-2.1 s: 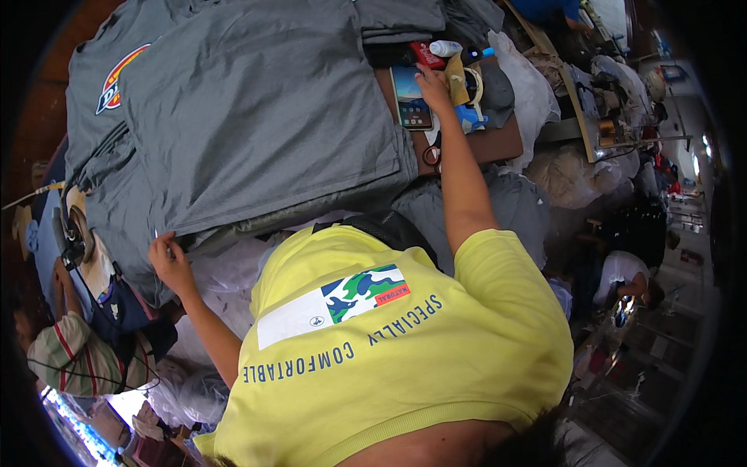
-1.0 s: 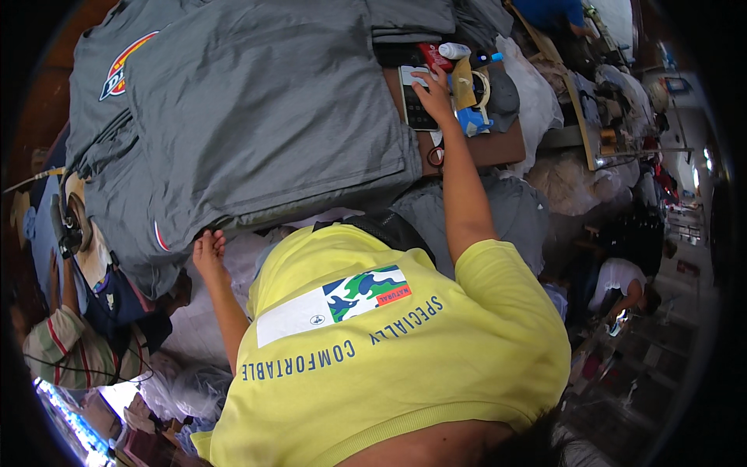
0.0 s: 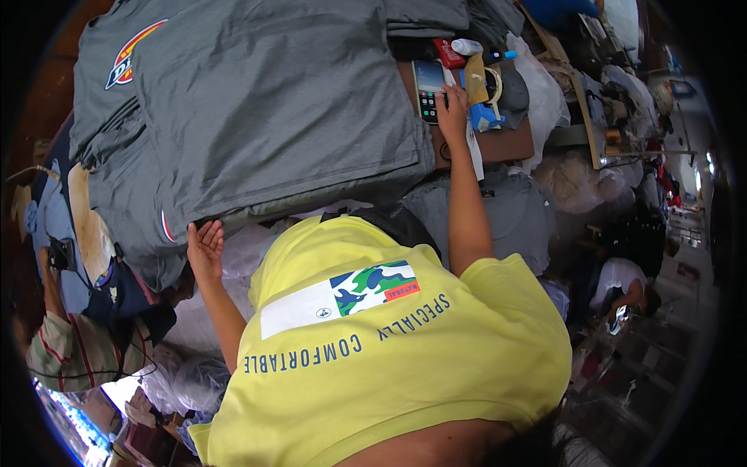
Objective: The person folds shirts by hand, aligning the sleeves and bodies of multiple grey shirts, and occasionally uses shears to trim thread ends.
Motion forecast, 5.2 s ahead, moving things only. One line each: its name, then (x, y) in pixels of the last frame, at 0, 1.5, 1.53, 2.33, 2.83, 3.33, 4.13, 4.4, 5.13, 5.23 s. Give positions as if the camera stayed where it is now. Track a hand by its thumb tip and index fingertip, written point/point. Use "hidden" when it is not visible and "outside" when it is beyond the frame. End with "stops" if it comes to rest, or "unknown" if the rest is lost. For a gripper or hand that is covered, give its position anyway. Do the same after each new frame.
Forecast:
grey T-shirt: (278, 99) (279, 97) (279, 96) (279, 96) (277, 95) (276, 96) (277, 103) (272, 109) (270, 116) (271, 116)
left hand: (191, 225)/(209, 223) (197, 225)/(210, 220) (197, 225)/(209, 220) (199, 224)/(210, 218) (199, 224)/(209, 219) (199, 224)/(209, 218) (198, 225)/(206, 220) (178, 236)/(183, 228) (176, 224)/(185, 222) (172, 225)/(178, 223)
right hand: (438, 96)/(443, 85) (433, 88)/(435, 76) (433, 88)/(435, 75) (428, 86)/(440, 71) (431, 100)/(444, 89) (428, 97)/(443, 83) (426, 93)/(438, 79) (422, 152)/(423, 139) (417, 166)/(420, 145) (416, 166)/(419, 147)

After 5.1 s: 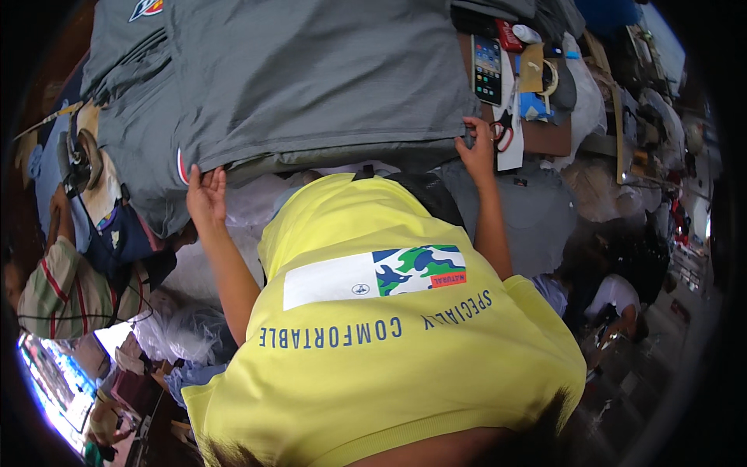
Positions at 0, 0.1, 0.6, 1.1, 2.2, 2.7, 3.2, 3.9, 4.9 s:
grey T-shirt: (315, 61) (316, 61) (313, 58) (318, 48) (318, 45) (321, 42) (310, 41) (307, 45) (314, 34)
left hand: (193, 167)/(202, 165) (188, 167)/(195, 165) (197, 171)/(187, 167) (197, 169)/(183, 153) (198, 165)/(186, 151) (183, 174)/(178, 163) (184, 144)/(182, 156) (184, 142)/(186, 154) (193, 160)/(188, 155)
right hand: (460, 140)/(466, 119) (459, 139)/(466, 121) (462, 139)/(461, 124) (479, 91)/(488, 78) (478, 88)/(495, 80) (469, 134)/(456, 118) (463, 98)/(470, 87) (463, 99)/(471, 88) (451, 101)/(457, 85)

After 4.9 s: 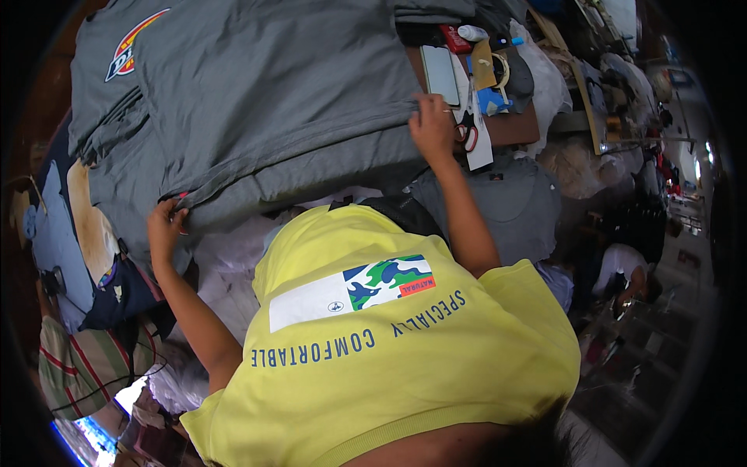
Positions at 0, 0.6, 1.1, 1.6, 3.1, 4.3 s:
grey T-shirt: (274, 76) (264, 76) (262, 35) (272, 59) (272, 76) (284, 41)
red and black scissors: (468, 121) (468, 121) (468, 121) (468, 121) (453, 135) (476, 134)
left hand: (183, 210)/(177, 206) (200, 220)/(200, 217) (342, 152)/(338, 163) (311, 158)/(311, 160) (318, 156)/(288, 138) (316, 146)/(307, 130)
right hand: (412, 114)/(414, 97) (382, 98)/(387, 91) (206, 65)/(187, 47) (459, 134)/(465, 128) (448, 160)/(457, 141) (354, 109)/(362, 79)

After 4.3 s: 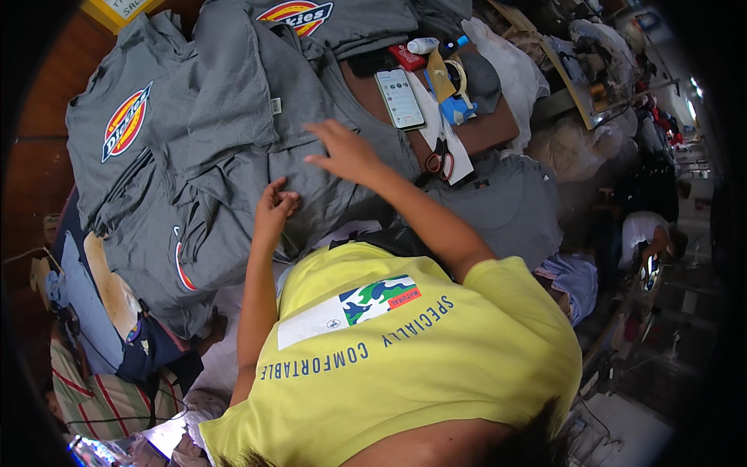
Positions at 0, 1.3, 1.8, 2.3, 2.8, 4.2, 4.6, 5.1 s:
grey T-shirt: (245, 105) (282, 119) (252, 150) (259, 178) (264, 237) (245, 128) (244, 155) (266, 146)
left hand: (294, 195)/(285, 182) (241, 164)/(250, 168) (242, 216)/(234, 203) (248, 252)/(248, 237) (213, 241)/(217, 228) (121, 180)/(136, 173) (198, 243)/(182, 229) (176, 261)/(177, 264)
right hand: (317, 156)/(318, 126) (290, 214)/(281, 196) (272, 155)/(272, 136) (276, 178)/(276, 159) (297, 222)/(296, 200) outside (357, 200)/(344, 189) (437, 159)/(442, 164)

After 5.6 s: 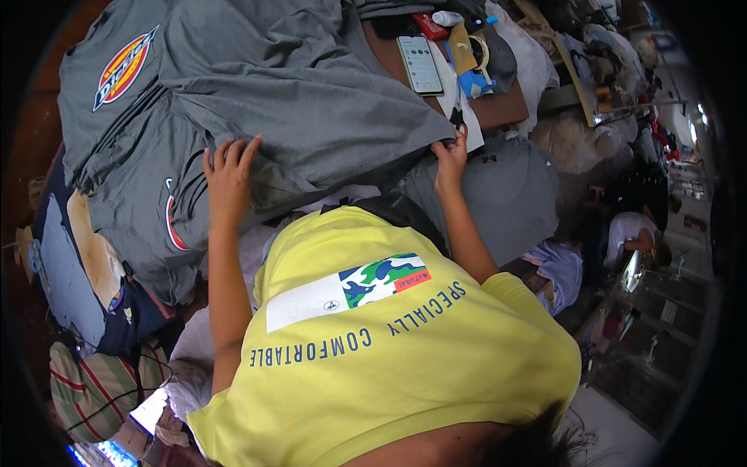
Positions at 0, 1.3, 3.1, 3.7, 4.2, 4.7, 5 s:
grey T-shirt: (286, 99) (302, 100) (245, 107) (223, 139) (196, 145) (261, 133) (259, 130)
left hand: (238, 169)/(251, 145) (263, 114)/(239, 93) (136, 219)/(132, 201) (201, 184)/(181, 155) (98, 257)/(82, 248) (189, 235)/(180, 230) (181, 240)/(184, 238)
right hand: (439, 139)/(446, 129) (226, 75)/(203, 66) (432, 61)/(427, 50) (368, 95)/(365, 89) (362, 77)/(363, 70) (394, 128)/(393, 114) (374, 153)/(371, 134)

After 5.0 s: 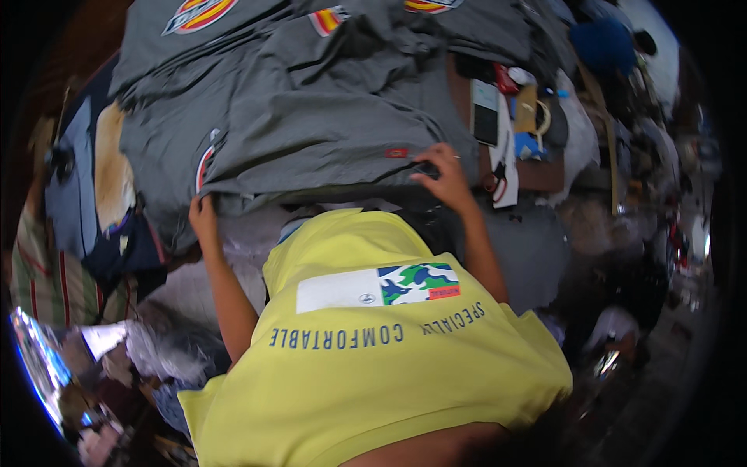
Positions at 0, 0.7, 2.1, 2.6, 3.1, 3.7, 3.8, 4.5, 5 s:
grey T-shirt: (321, 117) (344, 106) hidden (325, 77) (333, 99) (338, 111) (337, 111) (332, 118) (330, 118)
left hand: (205, 192)/(207, 191) (204, 175)/(210, 170) unknown
right hand: (420, 178)/(424, 160) (464, 127)/(470, 117) unknown

